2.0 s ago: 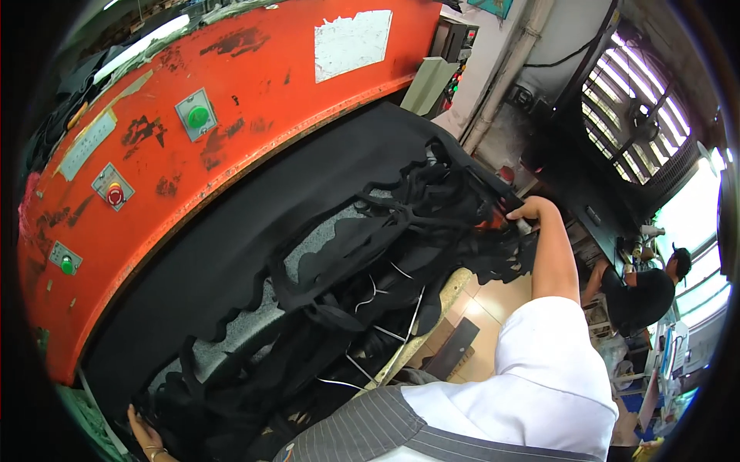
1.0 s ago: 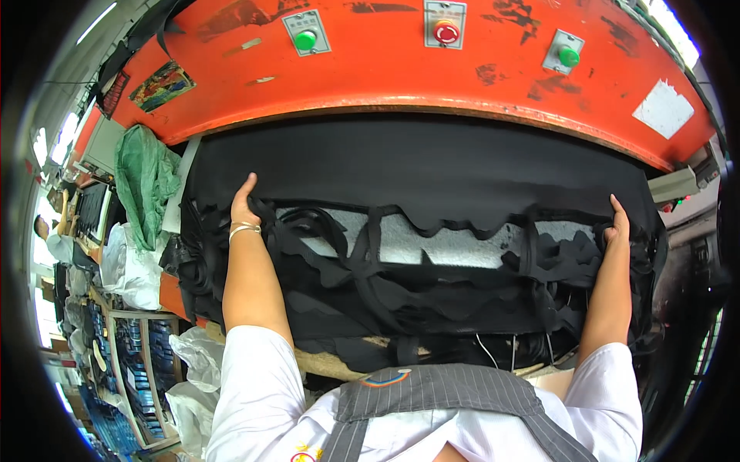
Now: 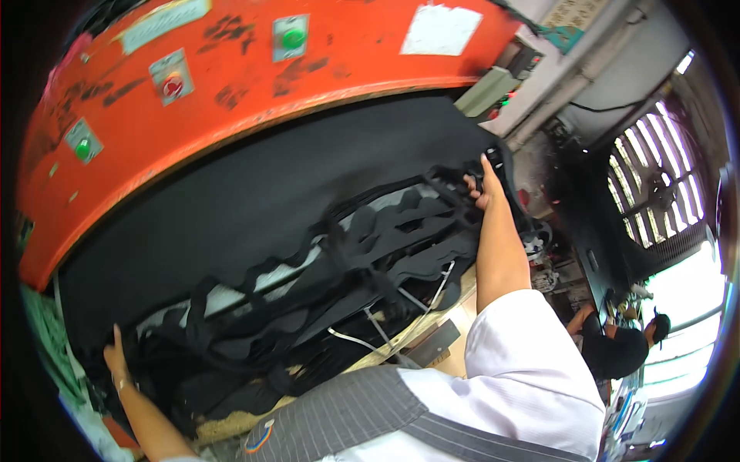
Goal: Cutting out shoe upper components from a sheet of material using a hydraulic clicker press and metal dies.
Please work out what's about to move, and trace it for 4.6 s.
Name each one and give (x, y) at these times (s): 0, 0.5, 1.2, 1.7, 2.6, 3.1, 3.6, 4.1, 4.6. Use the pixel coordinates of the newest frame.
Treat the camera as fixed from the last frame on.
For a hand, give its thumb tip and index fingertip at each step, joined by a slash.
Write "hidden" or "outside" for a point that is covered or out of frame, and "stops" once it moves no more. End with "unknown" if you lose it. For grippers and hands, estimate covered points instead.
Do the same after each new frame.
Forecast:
metal cutting die: (391, 314) (391, 314) (391, 314) (391, 314) (391, 314) (391, 314) (391, 314) (395, 314) (267, 450)
layered black material sheet: (272, 202) (284, 190) (286, 191) (278, 190) (266, 205) (270, 205) (246, 219) (214, 231) (244, 204)
left hand: (119, 317)/(125, 336) (116, 340)/(105, 333) (122, 347)/(123, 346) (100, 326)/(104, 324) (113, 287)/(115, 304) (106, 304)/(113, 325) (117, 317)/(122, 346) (83, 339)/(82, 339) (95, 332)/(88, 319)
right hand: (489, 158)/(480, 169) (458, 182)/(472, 182) (471, 176)/(477, 180) (460, 173)/(462, 173) (470, 147)/(468, 153) (443, 146)/(449, 151) (452, 156)/(471, 154) (447, 304)/(448, 294) outside/(416, 451)

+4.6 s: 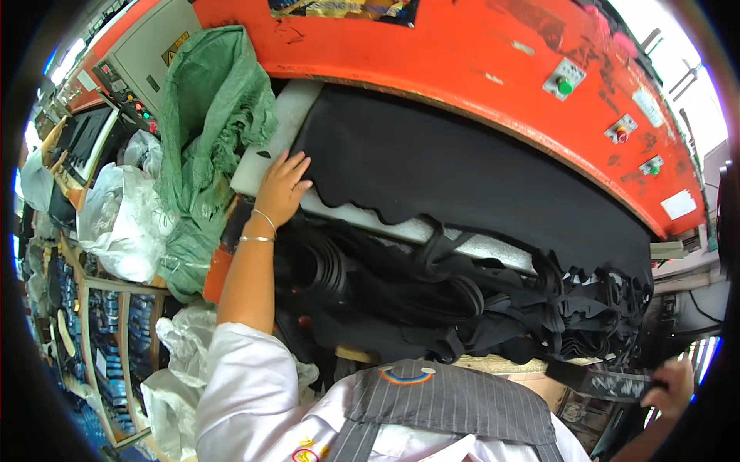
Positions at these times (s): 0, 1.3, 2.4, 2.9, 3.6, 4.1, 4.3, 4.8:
metal cutting die: (604, 381) (383, 148) hidden hidden (394, 139) (375, 175) (373, 157) (470, 129)
layered black material sheet: (474, 185) (474, 185) (474, 185) (474, 185) (474, 185) (474, 185) (474, 185) (486, 220)
left hand: (313, 178)/(313, 158) (316, 157)/(311, 150) (549, 157)/(534, 159) (431, 214)/(415, 221) (353, 212)/(348, 205) (323, 186)/(317, 182) (331, 160)/(326, 154) (314, 140)/(287, 131)
right hand: (637, 404)/(656, 378) (424, 199)/(439, 168) (657, 173)/(659, 178) (576, 157)/(585, 158) (532, 224)/(545, 220) (392, 213)/(392, 208) (384, 205)/(391, 195) (481, 193)/(494, 186)

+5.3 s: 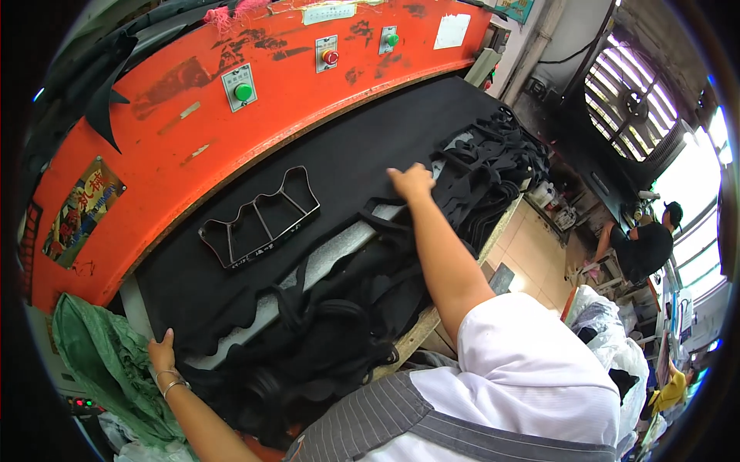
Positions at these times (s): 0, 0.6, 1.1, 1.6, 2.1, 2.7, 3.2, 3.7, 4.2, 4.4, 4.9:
metal cutting die: (260, 219) (260, 219) (260, 219) (245, 242) (175, 261) (159, 266) (177, 248) hidden hidden hidden hidden
layered black material sheet: (341, 185) (331, 194) (342, 216) (340, 190) stops
left hand: (169, 328)/(154, 336) (168, 340)/(153, 349) (186, 341)/(170, 350) (215, 311)/(194, 295) (175, 298)/(166, 295) (172, 295)/(166, 296) (146, 285)/(138, 284) (275, 89)/(265, 102) (271, 290)/(269, 306) (288, 303)/(286, 319) (313, 317)/(308, 333)
right hand: (388, 171)/(415, 169) (394, 154)/(406, 163) (426, 161)/(434, 163) (325, 227)/(330, 211) (239, 248)/(252, 233) (238, 240)/(231, 229) (245, 208)/(226, 184) (399, 33)/(406, 29) (362, 69)/(367, 62) (318, 187)/(334, 175) (358, 198)/(362, 193)

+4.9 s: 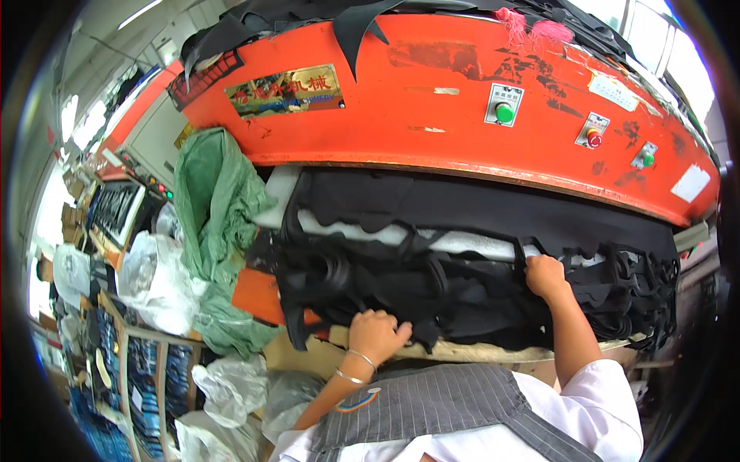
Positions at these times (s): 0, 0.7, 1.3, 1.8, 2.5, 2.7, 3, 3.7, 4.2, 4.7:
metal cutting die: hidden (369, 197) (366, 194) (371, 197) (363, 197) (367, 192) (347, 181) (508, 140) (517, 228) (525, 235)
left hand: (408, 326)/(391, 331) (339, 220)/(334, 214) (337, 213)/(331, 212) (342, 221)/(335, 217) (335, 216)/(329, 212) (337, 213)/(333, 212) (327, 196)/(318, 190) (324, 200)/(323, 187) (427, 270)/(423, 240) (397, 210)/(385, 186)
right hand: (525, 271)/(531, 269) (396, 224)/(400, 220) (394, 197)/(408, 206) (394, 230)/(403, 223) (341, 190)/(358, 160) (346, 227)/(363, 210) (356, 226)/(366, 212) (427, 149)/(435, 126) (584, 224)/(591, 214) (555, 276)/(566, 237)

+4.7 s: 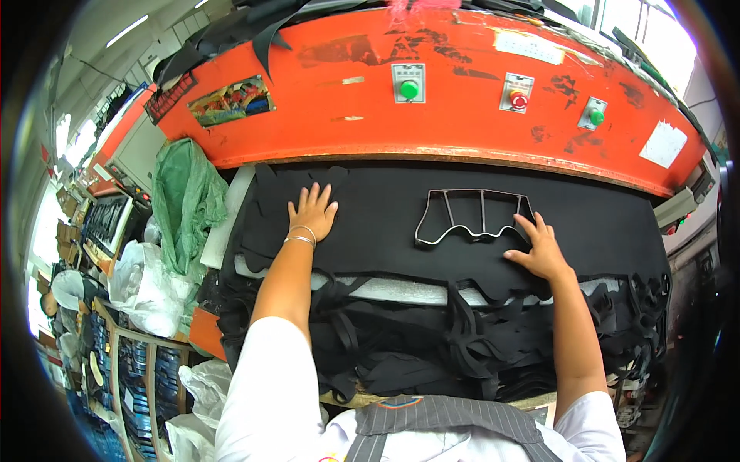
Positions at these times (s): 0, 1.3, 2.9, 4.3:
metal cutting die: (476, 218) (384, 207) hidden (375, 241)
left hand: (337, 199)/(328, 178) (343, 233)/(338, 223) (425, 253)/(415, 254) (359, 254)/(353, 252)
right hand: (508, 258)/(518, 216) (458, 255)/(473, 210) unknown

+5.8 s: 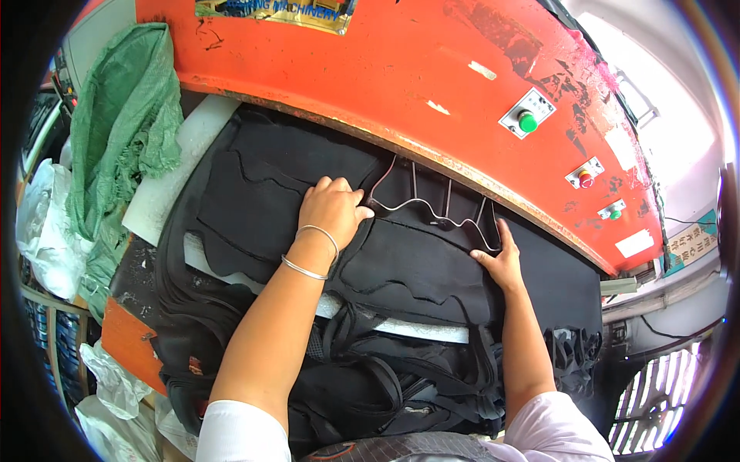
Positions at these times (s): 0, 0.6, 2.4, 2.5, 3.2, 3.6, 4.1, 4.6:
metal cutting die: (437, 204) (438, 200) (463, 204) (463, 204) (435, 224) (432, 217) (439, 216) (617, 246)
left hand: (367, 213)/(359, 196) (355, 202)/(351, 194) (400, 420)/(386, 408) (397, 419)/(388, 408) (359, 237)/(351, 231) (364, 244)/(348, 235) (405, 227)/(374, 166) (373, 211)/(372, 186)
right hand: (471, 251)/(500, 218) (463, 248)/(486, 213) (513, 280)/(513, 272) (514, 273)/(513, 267) (465, 273)/(468, 271) (455, 256)/(472, 197) (437, 257)/(424, 230) (578, 251)/(580, 253)

